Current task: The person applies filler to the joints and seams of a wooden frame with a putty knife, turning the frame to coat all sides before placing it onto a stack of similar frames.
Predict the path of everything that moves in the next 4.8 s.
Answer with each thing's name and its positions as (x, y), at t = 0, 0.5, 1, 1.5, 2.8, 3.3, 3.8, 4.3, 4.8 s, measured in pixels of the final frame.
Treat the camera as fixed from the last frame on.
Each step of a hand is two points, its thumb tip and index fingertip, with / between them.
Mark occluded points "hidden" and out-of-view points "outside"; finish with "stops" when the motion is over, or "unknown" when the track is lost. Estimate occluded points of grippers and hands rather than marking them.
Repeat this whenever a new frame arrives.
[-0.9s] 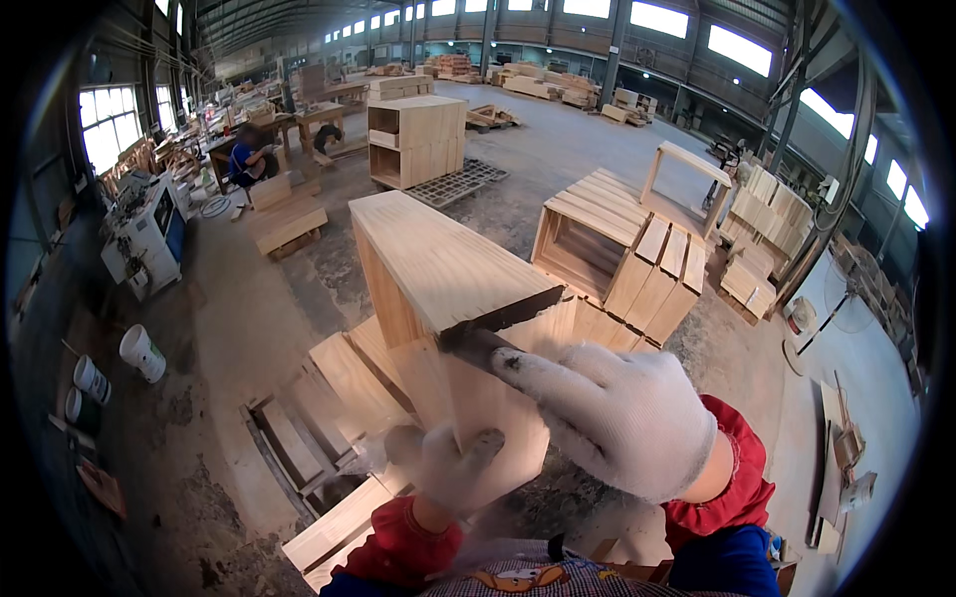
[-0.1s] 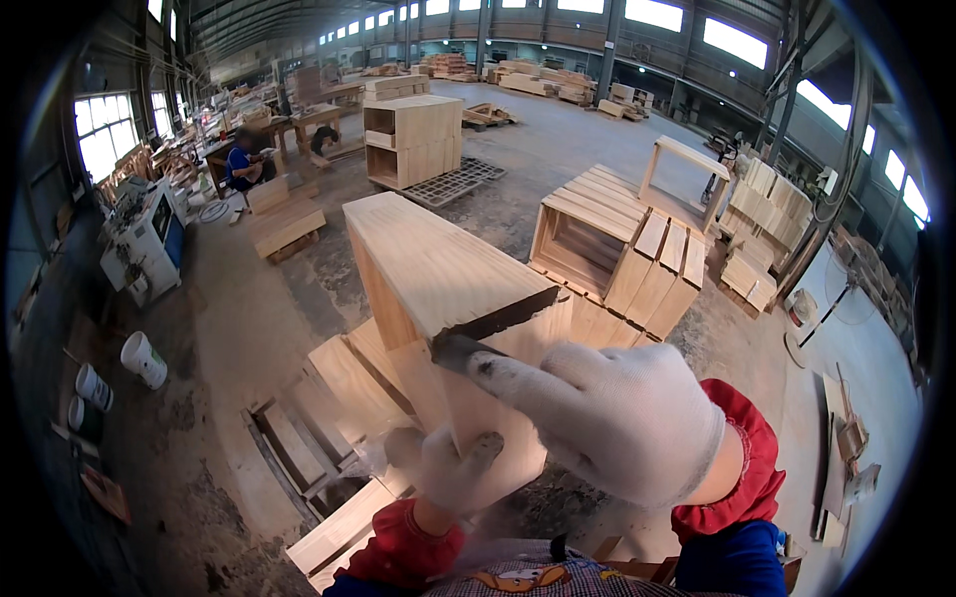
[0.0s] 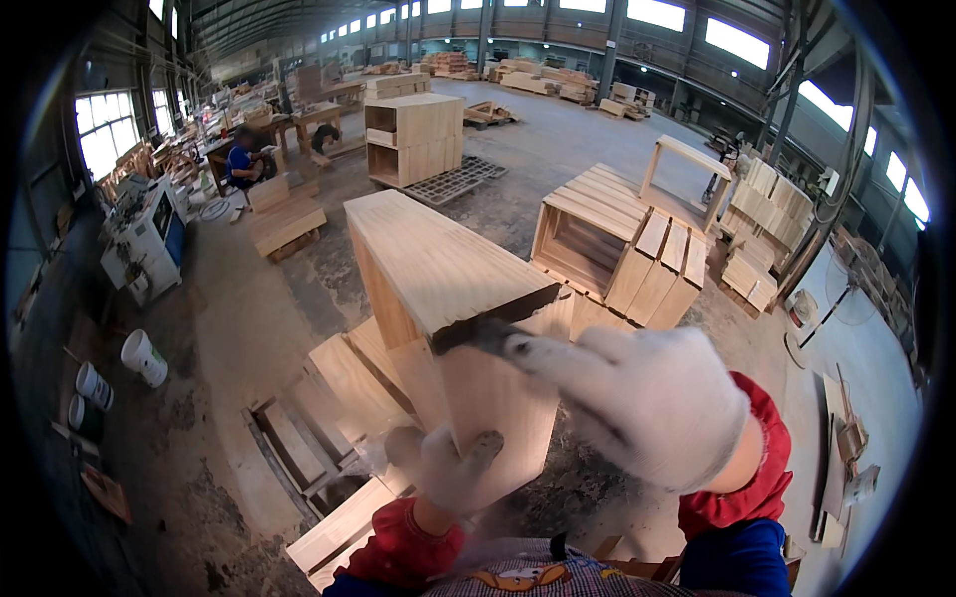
light wooden box frame: (448, 321) (452, 322) (450, 324) (441, 307) (461, 324) (490, 371) (484, 377) (540, 370) (679, 407)
putty knife: (515, 346) (532, 300) (576, 321) (493, 339) (539, 354) (650, 400) (610, 491) hidden hidden
left hand: (489, 430)/(494, 443) (489, 432)/(494, 445) (478, 436)/(486, 437) (491, 442)/(496, 444) (483, 449)/(482, 434) (544, 481)/(543, 465) (402, 353)/(464, 329) (609, 494)/(630, 474) (721, 544)/(738, 531)
right hand: (600, 398)/(544, 338) (603, 374)/(549, 310) (647, 363)/(604, 315) (568, 417)/(514, 351) (617, 401)/(569, 361) (651, 408)/(652, 367) (631, 431)/(632, 416) (686, 479)/(679, 464) (714, 508)/(705, 500)

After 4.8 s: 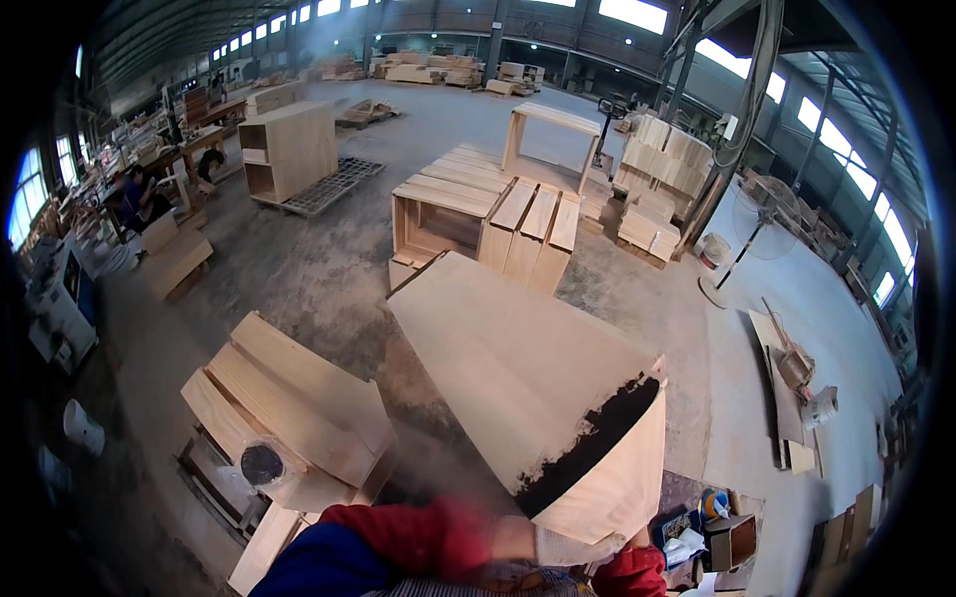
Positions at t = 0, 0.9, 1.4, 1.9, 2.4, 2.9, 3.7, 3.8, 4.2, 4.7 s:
light wooden box frame: (538, 388) (578, 263) (586, 185) (560, 157) (542, 152) (543, 155) (543, 159) (544, 158) (555, 152) (555, 152)
putty knife: hidden hidden (684, 322) (660, 264) (646, 245) (636, 238) (640, 247) (640, 249) (625, 252) (610, 289)
left hand: (612, 538)/(631, 521) (597, 239)/(607, 230) (571, 149)/(567, 150) (539, 126)/(533, 124) (520, 128)/(516, 127) unknown
right hand: (615, 486)/(606, 478) (672, 374)/(664, 372) (685, 313)/(682, 313) (657, 256)/(654, 257) (643, 238)/(640, 239) (633, 231)/(630, 232) (636, 240)/(632, 242) (636, 241)/(632, 243) (620, 246)/(615, 248) (599, 283)/(592, 288)

